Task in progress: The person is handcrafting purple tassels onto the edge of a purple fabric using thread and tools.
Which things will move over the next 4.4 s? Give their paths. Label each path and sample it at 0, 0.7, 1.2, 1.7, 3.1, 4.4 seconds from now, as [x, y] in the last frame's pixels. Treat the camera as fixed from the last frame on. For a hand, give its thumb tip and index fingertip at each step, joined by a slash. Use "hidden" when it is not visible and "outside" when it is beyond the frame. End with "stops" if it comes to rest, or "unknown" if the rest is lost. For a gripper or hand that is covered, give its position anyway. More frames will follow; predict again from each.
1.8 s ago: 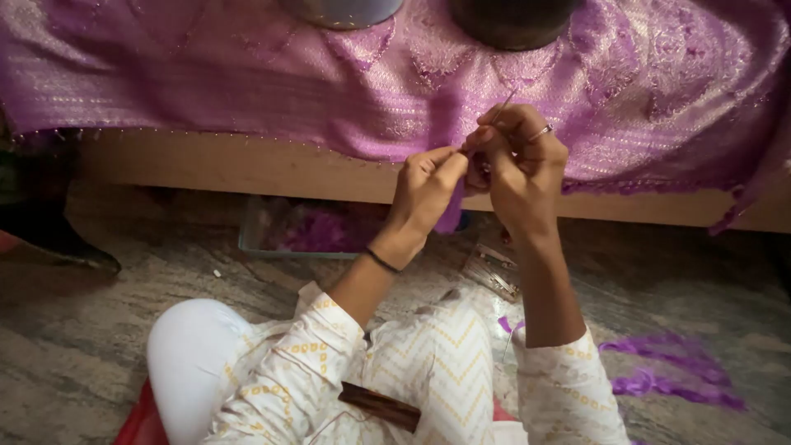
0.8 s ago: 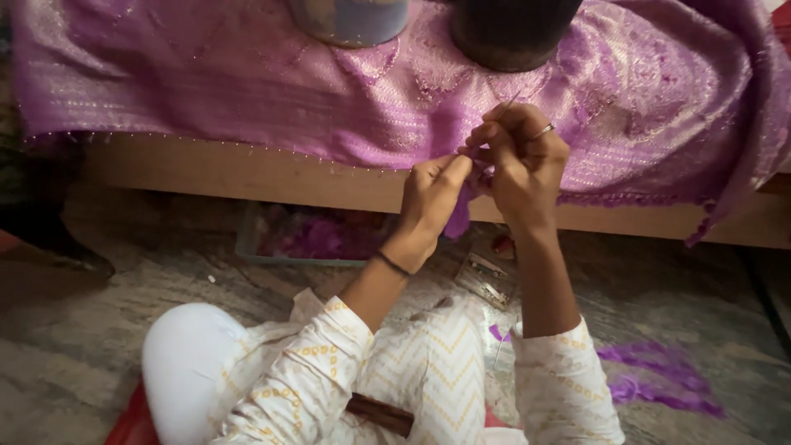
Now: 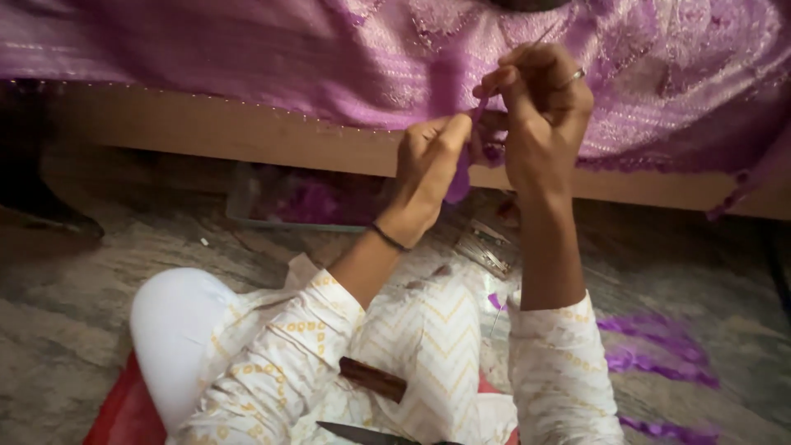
purple thread bundle with needle: [463, 171] [474, 134] [482, 108] [482, 106] [466, 193] [458, 178]
left hand: [465, 119]/[484, 151] [467, 117]/[470, 151] [464, 134]/[481, 156] [459, 134]/[477, 154] [462, 160]/[448, 162] [446, 157]/[447, 151]
right hand: [506, 66]/[507, 67] [514, 50]/[512, 51] [537, 11]/[528, 16] outside/[533, 3] [485, 236]/[483, 232] [477, 163]/[463, 166]

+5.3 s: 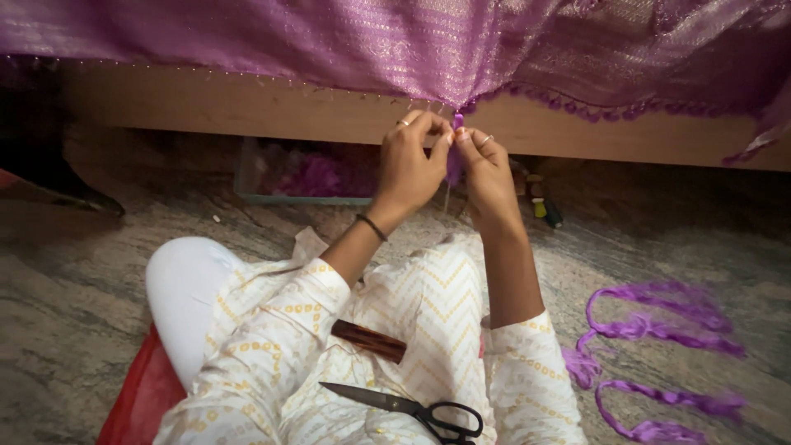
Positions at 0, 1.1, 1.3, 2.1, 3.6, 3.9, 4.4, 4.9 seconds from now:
purple thread bundle with needle: [455, 157] [461, 159] [447, 173] [448, 144] [453, 150] stops
brown comb: [368, 341] [368, 341] [368, 341] [368, 341] [384, 295] [509, 181] [519, 152] [515, 182]
left hand: [449, 132]/[444, 132] [436, 124]/[438, 118] [442, 137]/[453, 134] [426, 111]/[430, 112] [456, 107]/[469, 114] stops
right hand: [462, 132]/[449, 135] [478, 198]/[459, 209] [446, 216]/[433, 225] [451, 125]/[439, 132] [403, 300]/[394, 273] [520, 157]/[508, 149] [522, 127]/[507, 124] [511, 175]/[500, 156]

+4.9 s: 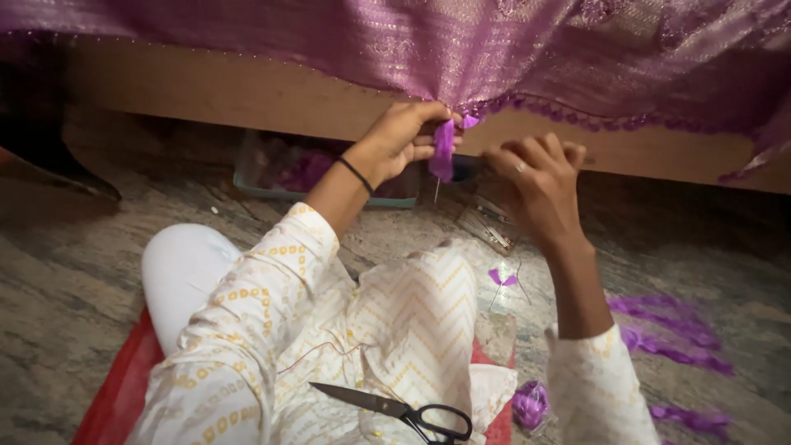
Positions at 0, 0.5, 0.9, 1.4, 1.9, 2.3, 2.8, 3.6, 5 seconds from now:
brown comb: [484, 158] [498, 156] [501, 166] [424, 316] [365, 304] stops
left hand: [444, 108]/[455, 117] [455, 127]/[455, 140] [448, 123]/[459, 133] [439, 136]/[450, 138] [437, 152]/[436, 150] [438, 121]/[437, 113] [443, 120]/[440, 120] [433, 116]/[434, 123] [430, 141]/[433, 149]
right hand: [495, 174]/[485, 156] [508, 151]/[491, 140] [502, 164]/[480, 146] [445, 309]/[438, 303] [444, 132]/[433, 133] [448, 138]/[435, 142] [451, 141]/[440, 138] [456, 136]/[446, 140] [462, 154]/[455, 149]

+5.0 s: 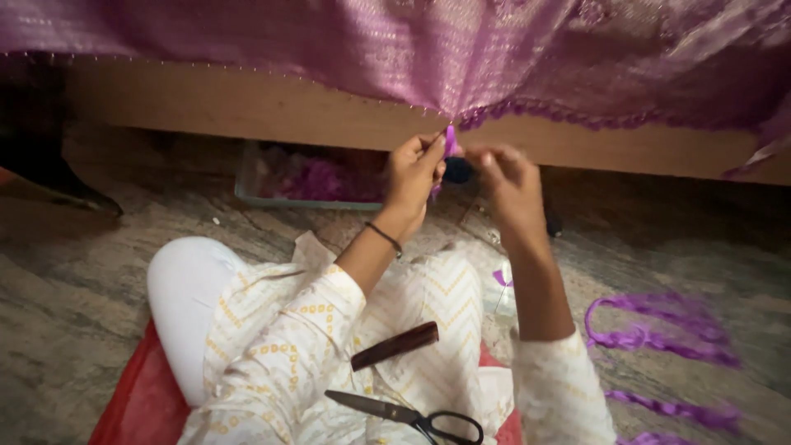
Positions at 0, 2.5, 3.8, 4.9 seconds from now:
purple thread bundle with needle: [447, 151] [454, 170] [462, 176] [463, 174]
left hand: [443, 140]/[447, 148] [463, 138]/[478, 146] [474, 147]/[489, 156] [474, 146]/[488, 154]

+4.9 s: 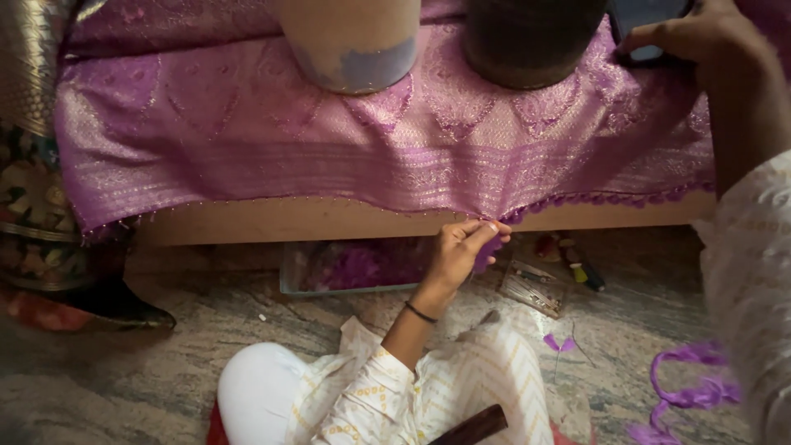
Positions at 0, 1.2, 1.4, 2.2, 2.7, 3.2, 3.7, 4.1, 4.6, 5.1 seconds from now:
purple thread bundle with needle: [487, 251] [508, 239] [509, 238] [497, 252] [501, 242] [504, 243] [502, 244] [511, 244] [511, 253] [505, 245]
brown comb: [472, 428] [472, 428] [472, 428] [472, 428] [460, 425] [490, 372] [569, 283] [606, 273] [625, 283] [520, 397]
left hand: [493, 225]/[507, 229] [505, 236]/[515, 234] [509, 243]/[516, 236] [507, 223]/[518, 220] [501, 216]/[514, 220] [502, 218]/[515, 223] [501, 217]/[512, 222] [514, 224]/[520, 220] [513, 218]/[525, 219] [508, 222]/[516, 223]
right hand: [628, 42]/[657, 20] [696, 100]/[736, 85] [564, 218]/[562, 212] [511, 240]/[498, 240] [447, 443]/[446, 432] [497, 384]/[485, 374] [564, 283]/[546, 264] [561, 245]/[542, 232] [563, 252]/[539, 235] [508, 371]/[501, 360]

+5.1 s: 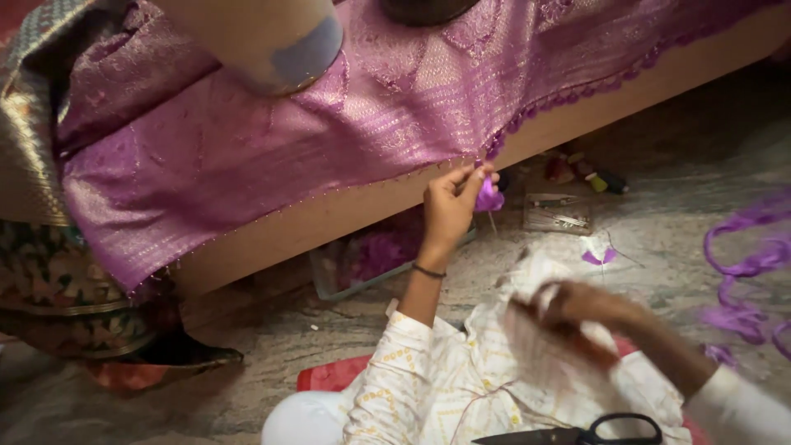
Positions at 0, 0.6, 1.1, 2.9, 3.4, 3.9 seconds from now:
purple thread bundle with needle: [488, 194] [483, 185] [479, 183] [472, 181] stops
brown comb: [562, 331] [516, 388] stops
left hand: [482, 172]/[491, 169] [481, 186]/[477, 185] [475, 159]/[483, 154] [469, 162]/[469, 164] stops
right hand: [547, 311]/[538, 303] [479, 165]/[470, 172] [483, 172]/[473, 168] unknown

